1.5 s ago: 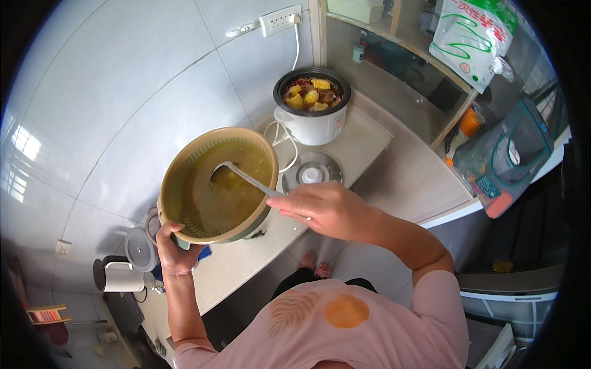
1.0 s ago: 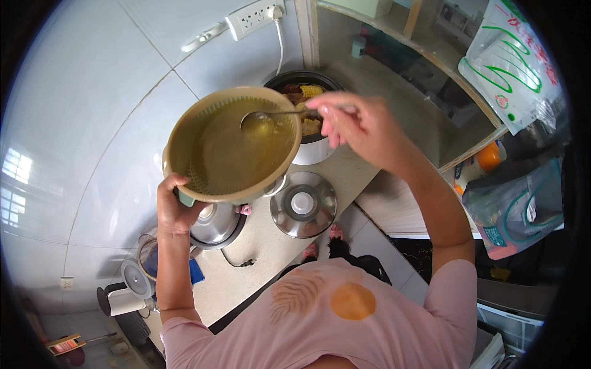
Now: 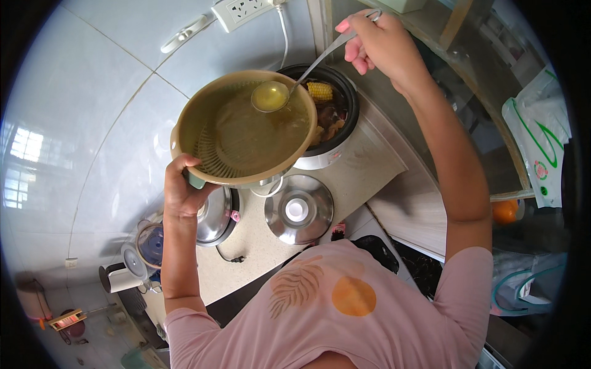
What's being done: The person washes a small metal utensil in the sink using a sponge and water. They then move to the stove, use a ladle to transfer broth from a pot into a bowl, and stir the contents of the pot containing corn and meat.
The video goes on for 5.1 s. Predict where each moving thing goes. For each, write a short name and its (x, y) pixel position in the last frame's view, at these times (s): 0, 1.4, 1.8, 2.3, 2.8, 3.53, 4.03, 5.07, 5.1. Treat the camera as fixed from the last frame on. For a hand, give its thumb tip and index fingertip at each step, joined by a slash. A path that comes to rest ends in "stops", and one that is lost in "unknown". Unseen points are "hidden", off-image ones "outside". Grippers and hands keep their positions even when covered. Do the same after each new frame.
tan colander nested in a green basin: (245, 128) (230, 134) (234, 132) (234, 132) (231, 130) (240, 128) (233, 130) (241, 124) (242, 123)
steel ladle: (308, 71) (282, 85) (296, 74) (333, 54) (328, 55) (300, 71) (336, 56) (303, 72) (307, 68)
left hand: (194, 157)/(209, 139) (179, 161)/(195, 147) (185, 157)/(200, 140) (185, 157)/(201, 144) (181, 157)/(196, 142) (191, 153)/(206, 136) (185, 155)/(199, 141) (190, 150)/(206, 134) (191, 150)/(208, 133)
right hand: (353, 21)/(342, 32) (294, 73)/(298, 71) (328, 27)/(320, 40) (370, 12)/(360, 26) (353, 65)/(346, 58) (337, 25)/(326, 35) (367, 17)/(357, 25) (320, 34)/(315, 43) (328, 28)/(321, 38)

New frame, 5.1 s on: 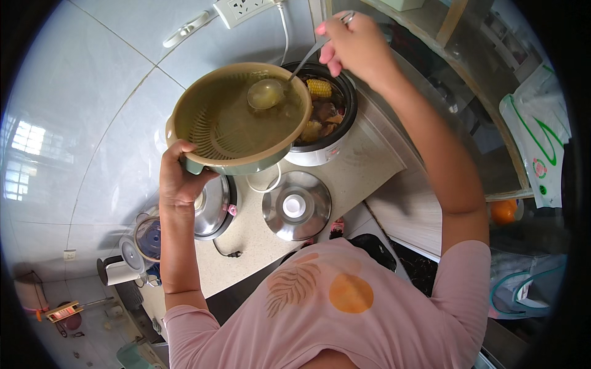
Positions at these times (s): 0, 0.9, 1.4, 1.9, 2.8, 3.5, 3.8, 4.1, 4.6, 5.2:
tan colander nested in a green basin: (239, 118) (229, 120) (236, 113) (234, 146) (187, 352) outside outside outside stops
steel ladle: (302, 64) (324, 77) (356, 31) (240, 163) (182, 368) outside outside outside outside outside
left hand: (189, 143)/(205, 127) (186, 146)/(201, 130) (193, 151)/(207, 130) (184, 224)/(191, 200) outside outside outside outside outside outside
right hand: (322, 25)/(316, 35) (344, 93)/(336, 85) (402, 51)/(385, 43) (322, 166)/(304, 166) (187, 361)/(181, 361) outside outside outside outside outside

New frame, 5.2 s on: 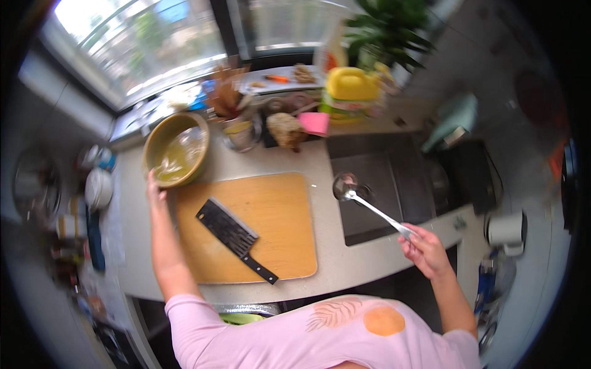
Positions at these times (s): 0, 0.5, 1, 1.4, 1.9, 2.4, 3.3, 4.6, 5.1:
tan colander nested in a green basin: (177, 149) (195, 153) (195, 153) hidden hidden hidden hidden hidden hidden
steel ladle: (377, 211) (420, 202) (479, 332) outside hidden outside outside hidden outside
left hand: (149, 171)/(156, 167) (125, 189)/(126, 184) (455, 304)/(459, 300) (491, 322)/(493, 321) (478, 357)/(479, 358) outside stops
right hand: (412, 234)/(402, 225) (423, 228)/(421, 217) (477, 339)/(473, 338) outside unknown

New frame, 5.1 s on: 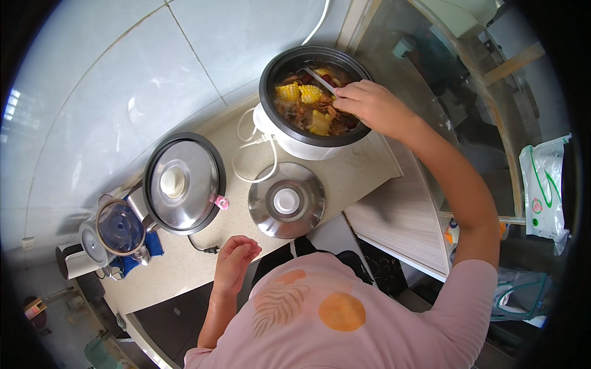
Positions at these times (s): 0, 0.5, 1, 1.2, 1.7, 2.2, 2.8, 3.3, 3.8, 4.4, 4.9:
steel ladle: (324, 84) (350, 78) (350, 79) (353, 82) (375, 85) (347, 91) (379, 113) (349, 111) (338, 107) (360, 112) (352, 116)
right hand: (352, 107)/(341, 103) (360, 76)/(356, 78) (353, 68)/(349, 72) (364, 68)/(361, 72) (397, 74)/(390, 75) (370, 114)/(362, 106) (415, 172)/(406, 157) (380, 167)/(368, 158) (370, 170)/(359, 159) (379, 152)/(369, 143) (378, 145)/(365, 138)

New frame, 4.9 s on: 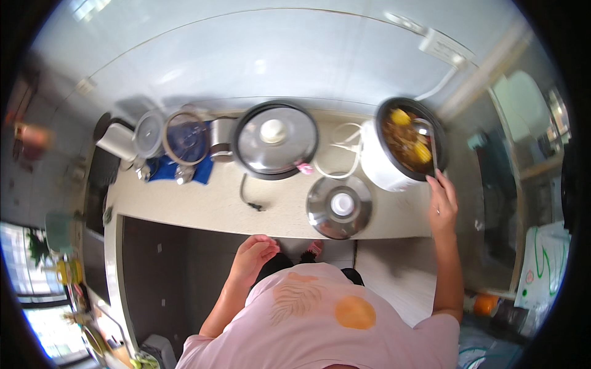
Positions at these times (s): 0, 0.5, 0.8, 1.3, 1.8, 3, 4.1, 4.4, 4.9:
steel ladle: (434, 155) (434, 142) (398, 92) (84, 271) (79, 344) (75, 334) hidden hidden hidden
left hand: (266, 242)/(267, 240) (198, 258)/(199, 257) (173, 274)/(172, 273) (154, 321)/(152, 320) (140, 360)/(140, 358) (114, 322)/(113, 321) (183, 260)/(182, 257) (191, 262)/(193, 264) (188, 257)/(188, 257)
right hand: (437, 188)/(432, 177) (443, 162)/(440, 151) (436, 120)/(429, 112) (87, 239)/(87, 240) (79, 329)/(80, 329) (123, 284)/(132, 287) (231, 266)/(236, 275) (231, 246)/(238, 260) (350, 210)/(359, 199)

